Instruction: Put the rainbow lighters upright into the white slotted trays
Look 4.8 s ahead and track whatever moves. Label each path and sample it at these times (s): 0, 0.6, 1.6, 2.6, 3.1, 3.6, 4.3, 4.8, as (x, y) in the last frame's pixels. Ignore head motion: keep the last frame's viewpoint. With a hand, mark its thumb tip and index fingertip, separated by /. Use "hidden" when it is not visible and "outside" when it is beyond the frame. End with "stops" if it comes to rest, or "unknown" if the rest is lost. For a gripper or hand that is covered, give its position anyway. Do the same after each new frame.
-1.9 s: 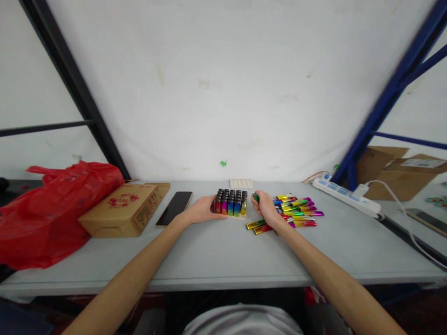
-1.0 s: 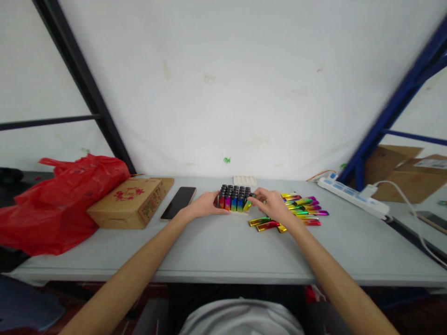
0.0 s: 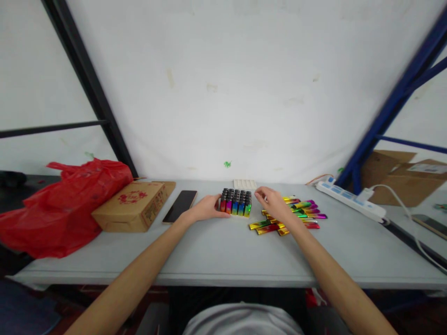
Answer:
white tray full of rainbow lighters: (235, 206) (235, 206) (244, 190) stops
white slotted tray: (244, 184) (240, 186) (240, 210) (242, 212) (243, 211) (245, 211) stops
green and gold lighter: (248, 208) (247, 209) (255, 189) stops
blue and gold lighter: (277, 205) (277, 205) (277, 205) (271, 200) (258, 184) (261, 190) (259, 195) (252, 193)
left hand: (229, 217)/(223, 205) (229, 218)/(223, 206) (238, 199)/(231, 191) (228, 203)/(224, 199) (232, 225)/(228, 209) (236, 224)/(233, 206) stops
right hand: (255, 194)/(255, 197) (249, 186)/(249, 187) (251, 215)/(250, 217) (271, 202)/(268, 200) (258, 185)/(257, 180) (262, 182)/(257, 186) (252, 192)/(258, 203) (249, 193)/(249, 201)

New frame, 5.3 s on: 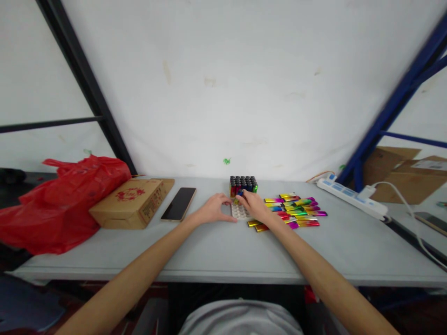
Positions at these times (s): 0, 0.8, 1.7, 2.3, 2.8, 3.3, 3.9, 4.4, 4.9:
red and gold lighter: (264, 228) (264, 228) (267, 222) (254, 191) (249, 195) (249, 197) (240, 194) (235, 201) (233, 200)
right hand: (237, 196)/(241, 201) (238, 203)/(238, 201) (265, 222)/(259, 220) (248, 180)/(250, 190) (245, 185)/(249, 203) (247, 188)/(250, 203) (239, 195)/(241, 199) (235, 197)/(240, 203) (232, 202)/(236, 204)

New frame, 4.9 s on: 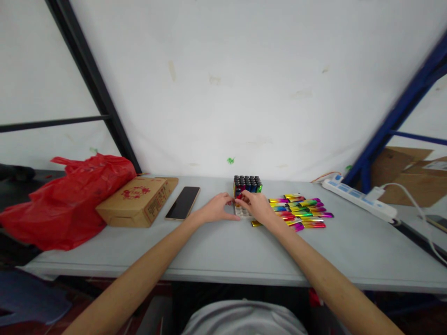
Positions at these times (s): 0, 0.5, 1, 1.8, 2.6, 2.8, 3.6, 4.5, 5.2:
green and gold lighter: (256, 223) (256, 223) (263, 214) (262, 193) (255, 199) (254, 198) (239, 203) stops
magenta and gold lighter: hidden hidden hidden hidden (280, 200) (280, 200) (280, 200) (277, 200) (273, 189)
right hand: (236, 202)/(240, 204) (267, 216)/(265, 216) (273, 208)/(267, 208) (263, 180)/(260, 186) (251, 190)/(252, 205) (253, 187)/(247, 201) (241, 202)/(239, 199) (277, 201)/(274, 202) (271, 185)/(270, 188)

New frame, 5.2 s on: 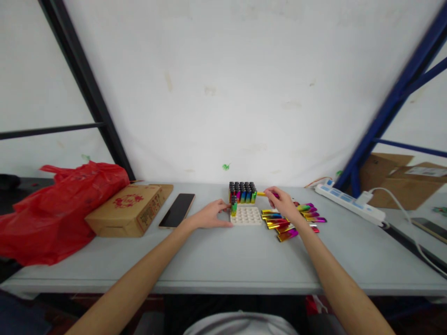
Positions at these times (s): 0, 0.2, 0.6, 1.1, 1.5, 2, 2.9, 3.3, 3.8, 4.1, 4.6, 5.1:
magenta and gold lighter: (267, 195) (262, 194) (259, 195) (260, 202) (249, 202) (237, 212) (231, 211) (231, 211) (235, 210) stops
silver and gold lighter: hidden hidden hidden (287, 201) (287, 201) (287, 201) (286, 202) (283, 202) (272, 189) (265, 197) (252, 204) (251, 204)
right hand: (265, 191)/(264, 194) (259, 193)/(261, 197) (254, 193)/(251, 198) (252, 197)/(258, 208) (246, 201)/(250, 210) (236, 212)/(239, 214) (280, 197)/(281, 199) (282, 204)/(280, 201) (270, 187)/(269, 189) (265, 187)/(261, 193) (246, 199)/(253, 213) (245, 201)/(250, 210)

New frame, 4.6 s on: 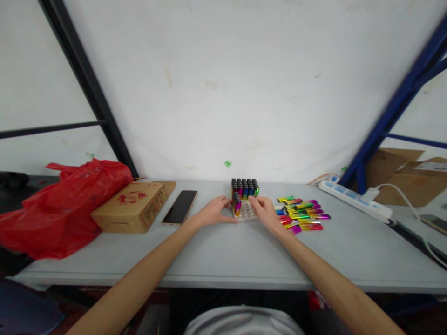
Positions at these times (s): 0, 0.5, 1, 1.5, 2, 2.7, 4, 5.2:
silver and gold lighter: (254, 201) (254, 201) (241, 211) (238, 210) (238, 209) (231, 209) stops
red and gold lighter: hidden hidden hidden (278, 217) (278, 217) (279, 216) (257, 188) (243, 200)
right hand: (249, 196)/(256, 210) (248, 198)/(252, 207) (239, 210)/(242, 214) (262, 197)/(262, 202) (275, 206)/(272, 205) (283, 222)/(278, 217) (254, 180)/(253, 187) (243, 200)/(243, 194)

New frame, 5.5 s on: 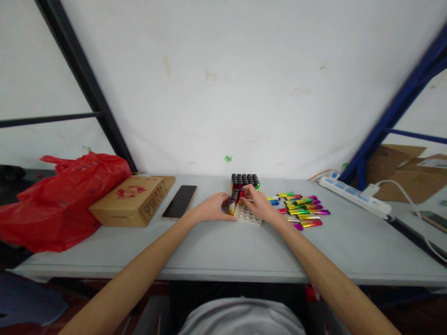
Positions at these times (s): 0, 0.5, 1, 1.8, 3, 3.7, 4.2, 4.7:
purple and gold lighter: (321, 212) (321, 212) (321, 212) (319, 212) (266, 180) (260, 200) (258, 197) (253, 198)
right hand: (242, 199)/(241, 193) (241, 199)/(243, 196) (248, 199)/(247, 198) (328, 218)/(324, 212) (263, 178)/(261, 178) (258, 187)/(262, 205) (258, 186)/(253, 200) (247, 197)/(247, 193)

